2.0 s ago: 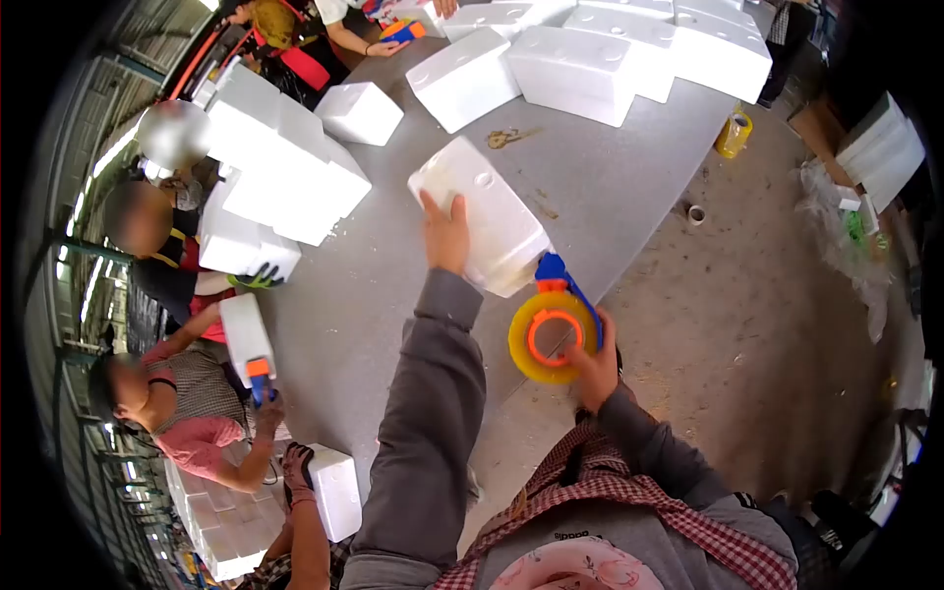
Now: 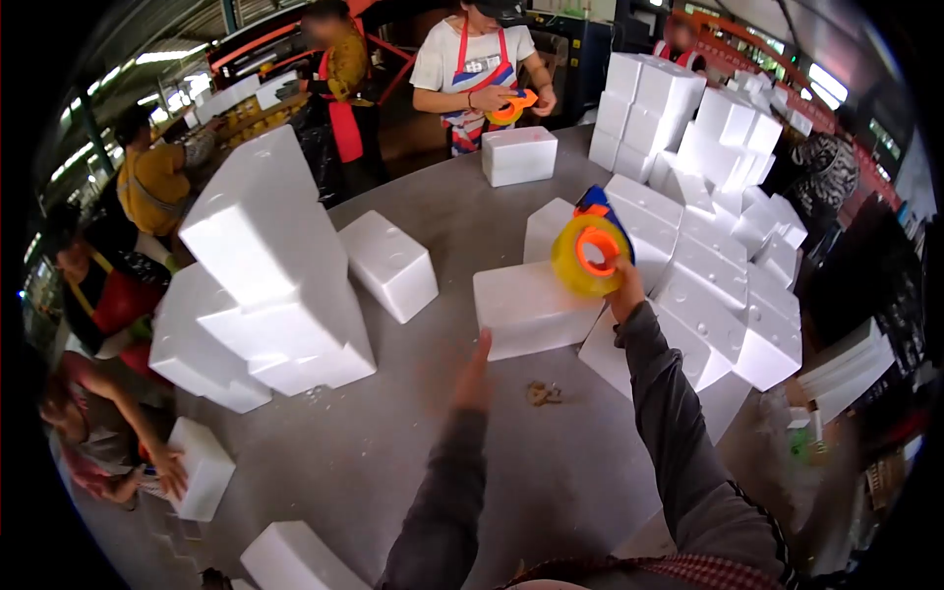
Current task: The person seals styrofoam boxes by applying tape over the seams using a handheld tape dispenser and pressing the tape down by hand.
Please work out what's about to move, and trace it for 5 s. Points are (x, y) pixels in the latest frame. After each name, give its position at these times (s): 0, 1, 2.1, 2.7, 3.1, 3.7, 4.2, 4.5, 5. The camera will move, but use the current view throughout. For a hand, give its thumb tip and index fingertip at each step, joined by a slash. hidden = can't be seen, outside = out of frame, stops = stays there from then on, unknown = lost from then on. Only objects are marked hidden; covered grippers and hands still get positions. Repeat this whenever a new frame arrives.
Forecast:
blue and orange tape dispenser: (594, 246) (640, 540) (614, 559) (623, 528) (596, 540) outside outside outside outside
white styrofoam box: (537, 307) (535, 563) (523, 574) (547, 534) (550, 465) (517, 546) (500, 552) (495, 545) (495, 545)
left hand: (489, 351)/(456, 331) (498, 562)/(488, 542) (421, 501)/(408, 494) (474, 542)/(439, 519) (516, 437)/(507, 416) (536, 567)/(502, 542) (542, 565)/(541, 541) outside (410, 492)/(412, 493)
right hand: (612, 263)/(600, 254) (662, 555)/(659, 506) (662, 562)/(640, 554) (637, 541)/(652, 515) (603, 546)/(623, 516) outside/(583, 586) outside outside outside

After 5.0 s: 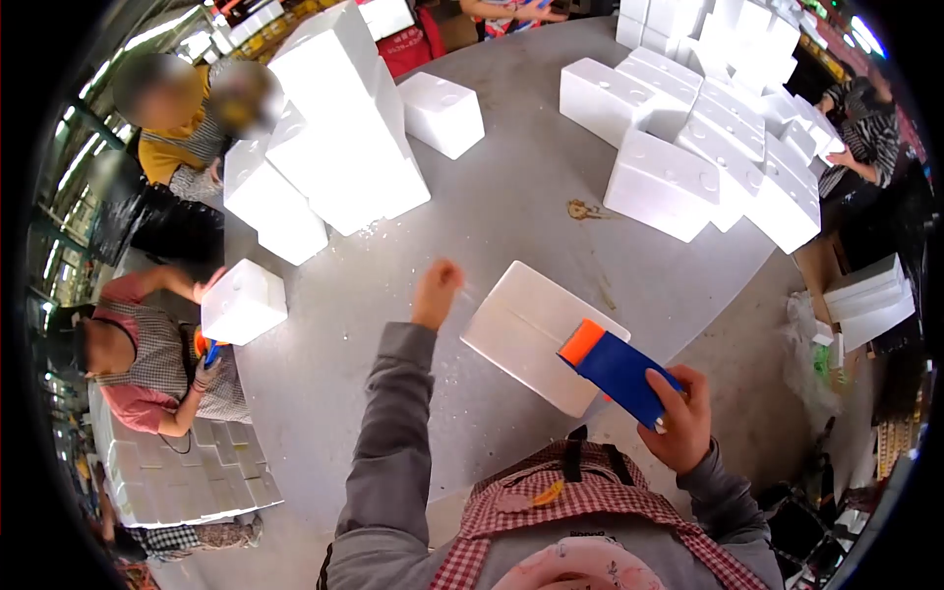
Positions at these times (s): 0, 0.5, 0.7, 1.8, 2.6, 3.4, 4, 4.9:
blue and orange tape dispenser: (619, 372) (647, 395) (637, 390) (617, 461) (529, 362) (715, 234) (699, 294) (683, 286)
white styrofoam box: (543, 338) (552, 338) (551, 331) (560, 393) (438, 390) (361, 401) stops
white styrofoam box: (662, 184) (662, 184) (662, 184) (662, 184) (662, 184) (654, 195) (616, 273) (616, 273)
left hand: (465, 281)/(467, 282) (495, 324)/(496, 296) (470, 318)/(462, 292) (599, 381)/(591, 343) (374, 379)/(371, 375) (610, 196)/(596, 180) (653, 270)/(668, 270) (521, 270)/(509, 254)
right hand: (647, 416)/(651, 372) (662, 433)/(665, 395) (647, 417)/(669, 382) (613, 493)/(638, 458) (539, 404)/(535, 379) (726, 255)/(711, 232) (723, 326)/(738, 277) (722, 317)/(701, 277)

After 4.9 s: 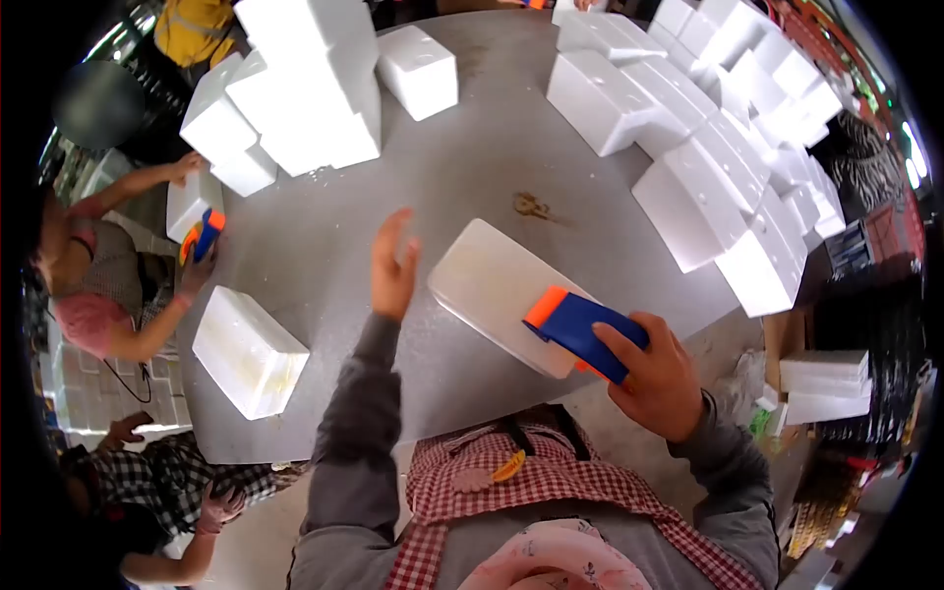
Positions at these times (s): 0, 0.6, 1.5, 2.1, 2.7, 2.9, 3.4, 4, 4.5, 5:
blue and orange tape dispenser: (586, 332) (628, 319) (534, 433) (522, 459) (534, 375) (536, 377) (559, 411) (537, 349) (532, 495) (585, 405)
white styrofoam box: (509, 296) (579, 266) (492, 344) (484, 324) (484, 324) (484, 324) (489, 323) (495, 312) (474, 376) (489, 340)
left hand: (432, 256)/(424, 236) (549, 222)/(571, 200) (524, 361)/(525, 324) (462, 377)/(472, 381) (437, 249)/(433, 257) (438, 244)/(433, 240) (409, 280)/(417, 266) (443, 312)/(438, 275) (474, 390)/(475, 340) (528, 317)/(534, 316)
right hand: (625, 380)/(607, 331) (636, 343)/(653, 315) (533, 461)/(561, 437) (525, 493)/(554, 460) (553, 435)/(567, 384) (561, 433)/(569, 380) (556, 441)/(592, 415) (540, 370)/(564, 348) (533, 517)/(564, 492) (603, 430)/(628, 385)

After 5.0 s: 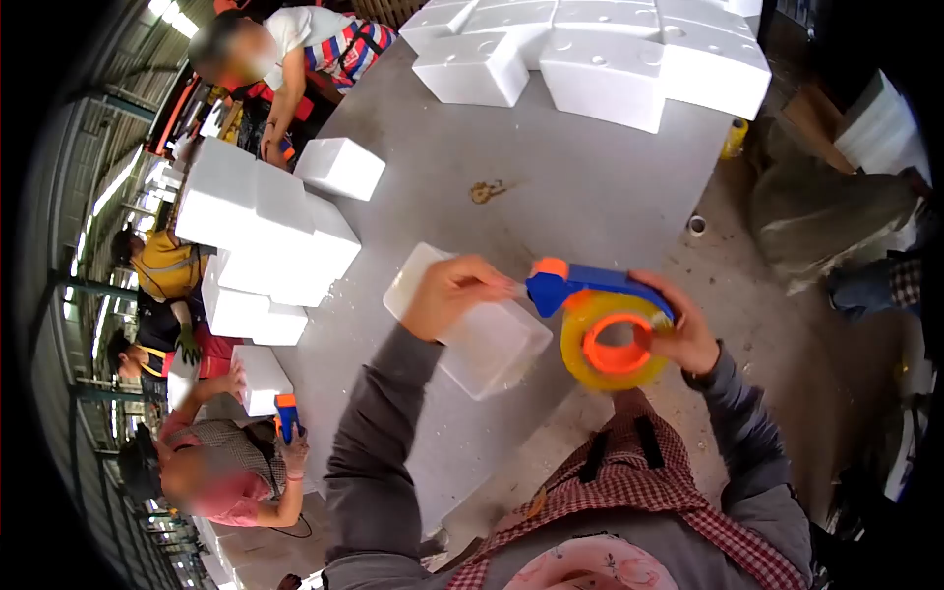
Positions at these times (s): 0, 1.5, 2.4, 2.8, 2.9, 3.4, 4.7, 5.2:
blue and orange tape dispenser: (605, 322) (489, 437) (393, 379) (705, 96) (720, 90) (616, 210) (485, 257) (589, 215)
white styrofoam box: (468, 322) (452, 348) (360, 418) (358, 446) stops
white styrofoam box: (603, 80) (603, 80) (603, 80) (603, 80) (603, 80) (519, 224) (439, 288) (478, 219)
left hand: (488, 281)/(492, 276) (480, 353)/(461, 316) (378, 444)/(339, 437) (473, 167)/(451, 163) (510, 81)/(505, 92) (467, 250)/(459, 251) (427, 312)/(405, 304) (482, 221)/(454, 186)
right hand: (643, 334)/(635, 273) (503, 442)/(490, 403) (420, 367)/(404, 374) (711, 121)/(687, 92) (718, 112)/(707, 92) (646, 218)/(620, 207) (550, 248)/(481, 238) (614, 226)/(607, 181)

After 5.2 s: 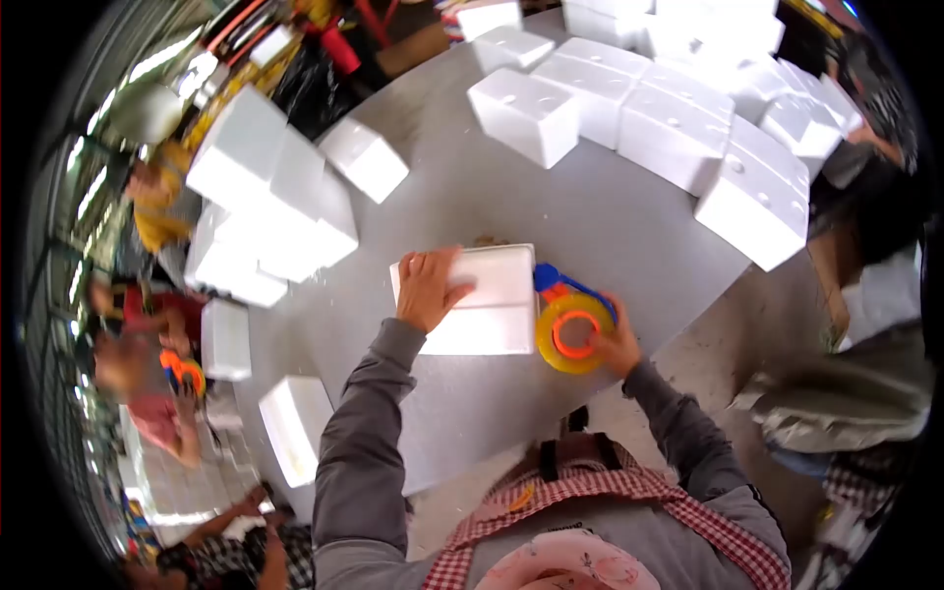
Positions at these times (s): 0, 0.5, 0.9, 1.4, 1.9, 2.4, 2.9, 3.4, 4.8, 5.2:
blue and orange tape dispenser: (572, 320) (523, 366) (516, 441) (443, 486) (499, 463) (450, 421) (462, 430) (553, 398) (432, 496) (528, 535)
white styrofoam box: (469, 299) (457, 328) (440, 381) (439, 383) (434, 370) (434, 370) (447, 376) (468, 332) (445, 407) (454, 405)
left hand: (473, 294)/(460, 251) (453, 343)/(437, 306) (457, 392)/(431, 361) (464, 395)/(459, 364) (434, 429)/(460, 433) (406, 324)/(399, 316) (403, 349)/(408, 326) (400, 301)/(394, 269) (471, 418)/(457, 381) (454, 418)/(446, 380)
right hand: (591, 340)/(603, 295) (530, 382)/(555, 354) (524, 462)/(549, 434) (449, 498)/(448, 463) (527, 498)/(517, 476) (476, 468)/(454, 428) (496, 480)/(473, 446) (566, 421)/(593, 384) (441, 503)/(438, 471) (549, 551)/(550, 509)

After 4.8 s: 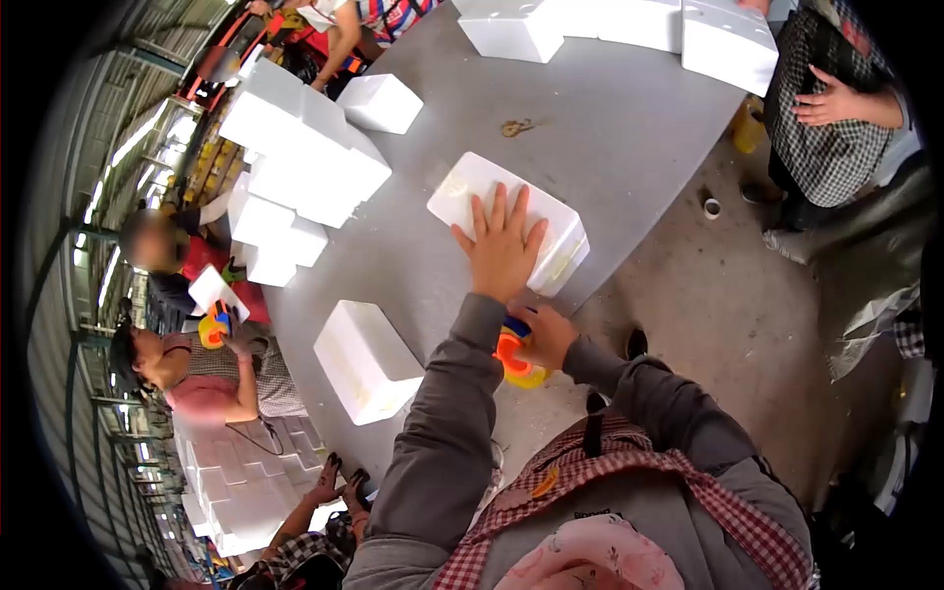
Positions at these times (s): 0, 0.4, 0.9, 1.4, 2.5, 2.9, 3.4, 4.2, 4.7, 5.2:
blue and orange tape dispenser: (518, 351) (638, 334) (667, 207) (484, 214) (595, 146) (586, 139) (504, 211) (445, 312) (449, 323) (555, 252)
white styrofoam box: (509, 223) (518, 217) (510, 209) (430, 273) hidden hidden hidden hidden hidden hidden
white styrofoam box: (727, 53) (727, 53) (727, 53) (727, 53) (727, 53) (510, 162) (469, 306) (469, 306) (469, 306) (460, 269)
left hand: (537, 227)/(515, 191) (521, 232)/(504, 189) (525, 261)/(471, 245) (438, 341)/(441, 329) (418, 204)/(416, 202) (446, 168)/(457, 165) (387, 255)/(400, 245) (399, 312)/(402, 315) (400, 330)/(380, 321) (458, 259)/(437, 224)
right hand: (529, 358)/(518, 317) (668, 348)/(650, 292) (693, 209)/(657, 192) (525, 193)/(500, 197) (603, 166)/(589, 153) (598, 157)/(577, 147) (544, 212)/(533, 170) (498, 325)/(442, 303) (498, 337)/(450, 318) (577, 269)/(580, 229)

